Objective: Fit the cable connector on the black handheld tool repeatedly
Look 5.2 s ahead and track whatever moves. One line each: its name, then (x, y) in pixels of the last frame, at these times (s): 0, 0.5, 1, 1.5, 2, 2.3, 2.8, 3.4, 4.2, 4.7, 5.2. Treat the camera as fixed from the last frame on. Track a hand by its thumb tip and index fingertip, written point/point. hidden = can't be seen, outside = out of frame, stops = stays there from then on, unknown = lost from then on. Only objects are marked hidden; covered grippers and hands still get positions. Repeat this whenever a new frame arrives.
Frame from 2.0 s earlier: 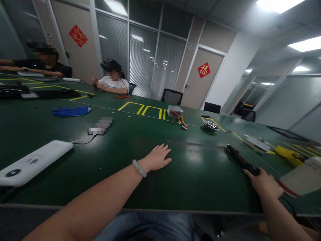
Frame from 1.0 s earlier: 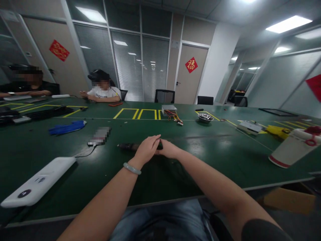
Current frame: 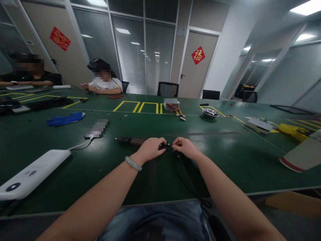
black handheld electric screwdriver: (140, 143) (142, 144) (141, 144) (141, 144) (141, 144) (142, 144) (141, 144) (140, 144) (137, 141) (217, 140) (233, 142)
black cable with connector: (185, 169) (187, 175) (186, 175) (185, 176) (185, 176) (186, 176) (185, 177) (184, 176) (178, 167) (240, 176) (257, 194)
left hand: (165, 150)/(166, 145) (167, 150)/(166, 148) (165, 150)/(166, 148) (165, 150)/(167, 147) (166, 150)/(167, 148) (166, 149)/(167, 148) (165, 149)/(166, 148) (165, 148)/(166, 146) (160, 142)/(165, 132) (164, 148)/(167, 137) (170, 154)/(170, 143)
right hand: (172, 146)/(173, 145) (172, 150)/(172, 149) (173, 150)/(174, 148) (172, 150)/(172, 149) (172, 150)/(172, 149) (171, 150)/(172, 150) (170, 148)/(170, 148) (170, 147)/(170, 146) (170, 142)/(171, 141) (242, 153)/(242, 153) (241, 149)/(248, 140)

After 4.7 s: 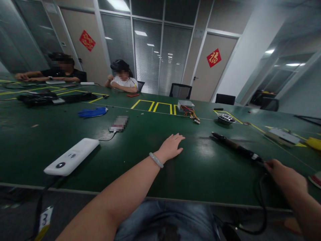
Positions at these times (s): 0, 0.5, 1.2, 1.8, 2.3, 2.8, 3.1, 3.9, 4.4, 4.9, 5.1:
black handheld electric screwdriver: (235, 147) (255, 151) (255, 148) (255, 148) (255, 148) (251, 146) (231, 142) (167, 142) (171, 142) (175, 143) (172, 143)
black cable with connector: (261, 187) (283, 210) (298, 182) (298, 182) (298, 182) (298, 182) (295, 184) (229, 179) (220, 178) (229, 175) (224, 177)
left hand: (183, 148)/(186, 138) (189, 154)/(188, 145) (183, 158)/(187, 146) (188, 155)/(188, 144) (188, 153)/(187, 144) (188, 154)/(188, 145) (189, 151)/(189, 141) (185, 144)/(187, 139) (189, 151)/(189, 145) (190, 150)/(189, 149) (187, 152)/(188, 150)
right hand: (263, 163)/(264, 164) (263, 160)/(273, 150) (173, 155)/(167, 146) (195, 142)/(196, 134) (239, 147)/(260, 149) (253, 151)/(264, 152) (233, 147)/(239, 146) (193, 153)/(196, 151) (193, 144)/(193, 147) (198, 147)/(197, 146) (194, 151)/(194, 151)

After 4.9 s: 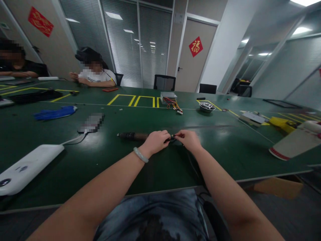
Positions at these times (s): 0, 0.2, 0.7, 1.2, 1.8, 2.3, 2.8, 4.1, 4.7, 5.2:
black handheld electric screwdriver: (143, 137) (140, 138) (141, 138) (139, 138) (139, 138) (140, 138) (140, 137) hidden (226, 133) (226, 133)
black cable with connector: (191, 163) (189, 165) (187, 166) (180, 165) (177, 164) (176, 164) (178, 165) hidden (242, 145) hidden
left hand: (169, 142)/(169, 140) (166, 144)/(167, 142) (166, 144)/(167, 141) (166, 143)/(166, 141) (167, 142)/(166, 141) (166, 142)/(166, 141) (165, 142)/(167, 139) (167, 143)/(165, 134) (166, 154)/(171, 143) (163, 153)/(169, 140)
right hand: (177, 138)/(176, 137) (173, 142)/(173, 142) (173, 143)/(173, 143) (171, 143)/(171, 143) stops

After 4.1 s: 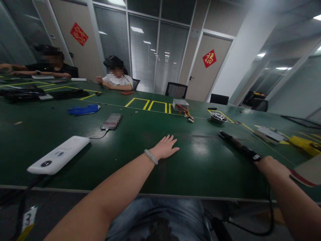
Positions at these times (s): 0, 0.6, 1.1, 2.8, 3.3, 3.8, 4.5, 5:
black handheld electric screwdriver: hidden (239, 146) (239, 146) hidden (178, 142) (152, 137) stops
black cable with connector: hidden (260, 161) hidden hidden (219, 164) (194, 164) (190, 166) (198, 168)
left hand: (180, 148)/(177, 139) (178, 159)/(184, 149) (176, 157)/(182, 146) unknown

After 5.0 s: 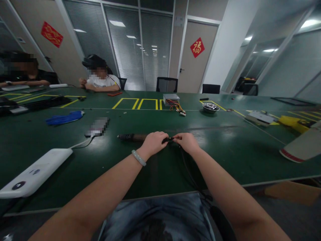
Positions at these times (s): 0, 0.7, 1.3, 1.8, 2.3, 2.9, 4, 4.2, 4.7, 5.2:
black handheld electric screwdriver: (143, 139) (142, 140) (141, 140) (141, 140) (141, 140) (141, 139) (224, 133) (229, 135) stops
black cable with connector: (185, 165) (185, 167) (184, 167) (183, 168) (184, 168) (184, 167) (252, 168) (271, 168) stops
right hand: (174, 140)/(173, 139) (175, 140)/(172, 137) (173, 140)/(172, 139) (172, 140)/(171, 139) (172, 140)/(171, 139) (171, 140)/(171, 138) (226, 132)/(232, 128) (179, 135)/(181, 124) (155, 149)/(151, 139) (156, 149)/(151, 139)

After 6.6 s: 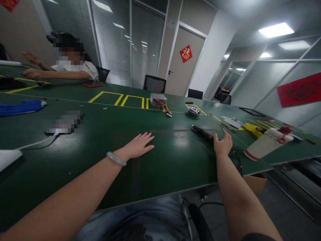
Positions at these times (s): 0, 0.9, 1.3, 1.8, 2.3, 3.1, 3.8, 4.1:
black handheld electric screwdriver: (207, 135) (189, 135) (139, 139) (117, 139) (127, 143) (127, 141) (124, 142) (123, 142)
black cable with connector: (240, 163) (231, 160) (190, 159) (161, 146) (188, 173) (177, 168) (174, 171) (173, 171)
left hand: (153, 147)/(155, 137) (153, 144)/(154, 134) (155, 138)/(158, 127) (153, 138)/(157, 128) (158, 146)/(161, 141) (154, 145)/(154, 143) stops
right hand: (216, 136)/(223, 131) (194, 138)/(197, 134) (153, 140)/(152, 136) (144, 148)/(143, 133) (172, 156)/(173, 155) (162, 141)/(162, 139) (159, 144)/(158, 143) (159, 144)/(158, 143)

